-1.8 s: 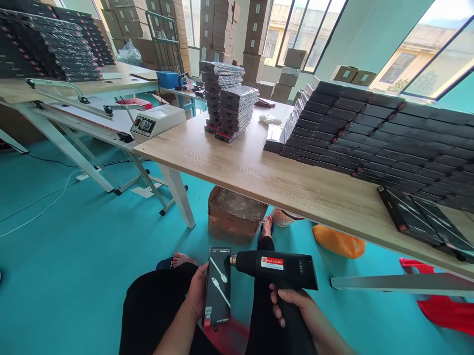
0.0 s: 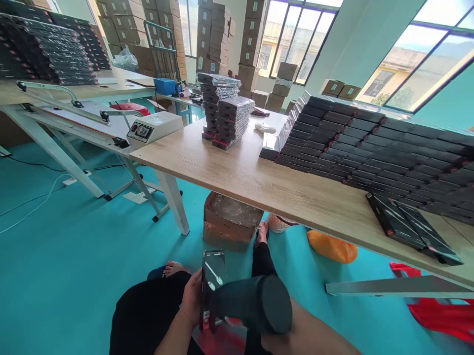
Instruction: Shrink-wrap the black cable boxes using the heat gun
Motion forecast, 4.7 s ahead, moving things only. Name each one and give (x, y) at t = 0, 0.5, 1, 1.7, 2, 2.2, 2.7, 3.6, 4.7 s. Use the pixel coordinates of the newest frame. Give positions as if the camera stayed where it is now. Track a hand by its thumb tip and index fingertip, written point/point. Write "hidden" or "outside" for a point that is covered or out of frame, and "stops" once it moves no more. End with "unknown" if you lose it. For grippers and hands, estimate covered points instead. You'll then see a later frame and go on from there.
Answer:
black heat gun: (256, 305) (262, 266) (259, 269) (265, 248) (266, 290) (264, 307) (279, 280) (260, 277) (278, 304)
black cable box: (212, 286) (220, 294) (220, 293) (217, 288) (215, 283) (215, 286) (208, 281) (197, 274) (206, 273)
left hand: (208, 268)/(211, 265) (214, 269)/(221, 270) (214, 269)/(218, 265) (211, 269)/(217, 261) (210, 268)/(210, 258) (210, 267)/(211, 258) unknown
right hand: (263, 342)/(268, 336) (256, 295)/(253, 291) (262, 309)/(263, 307) (264, 283)/(261, 277) (282, 334)/(285, 337) (281, 342)/(283, 343) (271, 319)/(266, 320) (255, 304)/(253, 304) (275, 334)/(268, 330)

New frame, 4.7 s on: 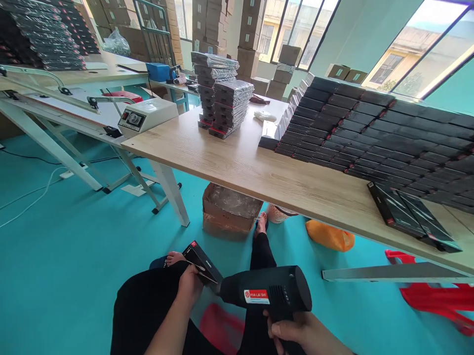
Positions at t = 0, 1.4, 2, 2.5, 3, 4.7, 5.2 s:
black heat gun: (273, 293) (259, 305) (280, 266) (274, 258) (256, 258) (263, 274) (272, 274)
black cable box: (202, 265) hidden (208, 278) (208, 280) (209, 282) (200, 266) (195, 266)
right hand: (269, 321)/(262, 317) (270, 343)/(267, 336) (276, 277)/(271, 278) (272, 268)/(266, 269) (253, 287)/(252, 283) (256, 308)/(251, 304) (271, 301)/(263, 297)

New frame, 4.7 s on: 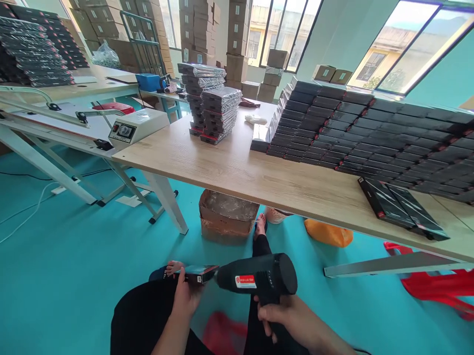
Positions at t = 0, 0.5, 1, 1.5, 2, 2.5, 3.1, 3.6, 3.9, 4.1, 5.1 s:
black heat gun: (261, 277) (270, 276) (276, 284) (276, 286) (274, 265) (255, 270) (260, 259) (268, 262) (269, 263) (262, 273) (270, 268)
black cable box: (199, 274) (194, 275) (197, 277) (200, 278) (213, 283) (207, 273) (211, 270) (211, 269) (212, 268) (212, 269) (217, 272)
left hand: (189, 266)/(193, 260) (189, 269)/(196, 257) (188, 277)/(188, 268) (190, 277)/(192, 270) (208, 276)/(211, 269) (208, 280)/(212, 267) stops
right hand: (255, 313)/(251, 308) (269, 304)/(262, 301) (280, 318)/(271, 313) (273, 323)/(267, 318) (271, 288)/(265, 286) (256, 300)/(254, 293) (261, 288)/(260, 282) (268, 286)/(265, 284) (266, 290)/(263, 286) (260, 304)/(256, 299) (262, 299)/(258, 293)

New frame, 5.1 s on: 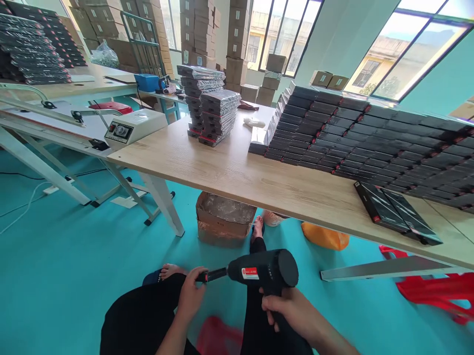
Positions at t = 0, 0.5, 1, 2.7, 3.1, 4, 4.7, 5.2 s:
black heat gun: (267, 272) (258, 271) (268, 263) (269, 260) (259, 269) (251, 297) (256, 289) (258, 282)
black cable box: (213, 275) (205, 275) (210, 281) hidden hidden (200, 289) (193, 286) (208, 277)
right hand: (258, 304)/(254, 298) (260, 302)/(257, 295) (261, 292)/(258, 289) (265, 276)/(260, 278) (261, 311)/(258, 304) (258, 335)/(253, 328) (258, 326)/(254, 321) (256, 317)/(251, 310)

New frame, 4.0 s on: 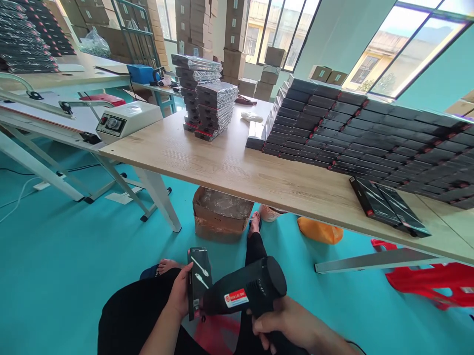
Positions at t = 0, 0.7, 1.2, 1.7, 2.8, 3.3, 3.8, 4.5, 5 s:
black heat gun: (250, 290) (256, 282) (257, 275) (254, 253) (266, 265) (263, 269) (253, 286) (259, 295) (257, 289)
black cable box: (200, 282) (194, 279) (208, 271) (205, 281) (197, 276) (195, 277) (192, 287) hidden hidden
left hand: (199, 262)/(206, 260) (185, 268)/(187, 267) (205, 271)/(204, 263) (199, 274)/(197, 268) (191, 274)/(193, 264) (190, 271)/(189, 265) (190, 262)/(200, 257) unknown
right hand: (257, 326)/(252, 319) (257, 317)/(253, 313) (255, 308)/(251, 302) (254, 281)/(252, 277) (265, 287)/(259, 286) (262, 301)/(258, 296) (265, 314)/(260, 306) (268, 329)/(261, 323) (273, 317)/(262, 308)

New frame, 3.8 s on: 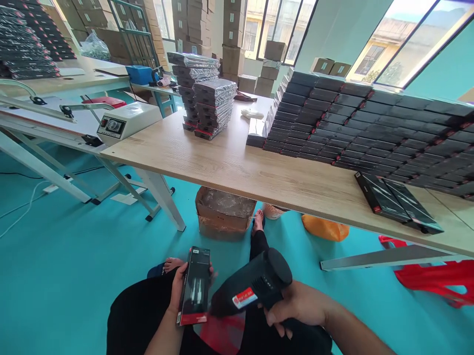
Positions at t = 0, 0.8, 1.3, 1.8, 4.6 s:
black heat gun: (256, 285) (262, 294) (259, 288) (251, 294) hidden
right hand: (267, 314)/(263, 305) (271, 328)/(264, 322) (275, 317)/(265, 307) (268, 323)/(266, 316) unknown

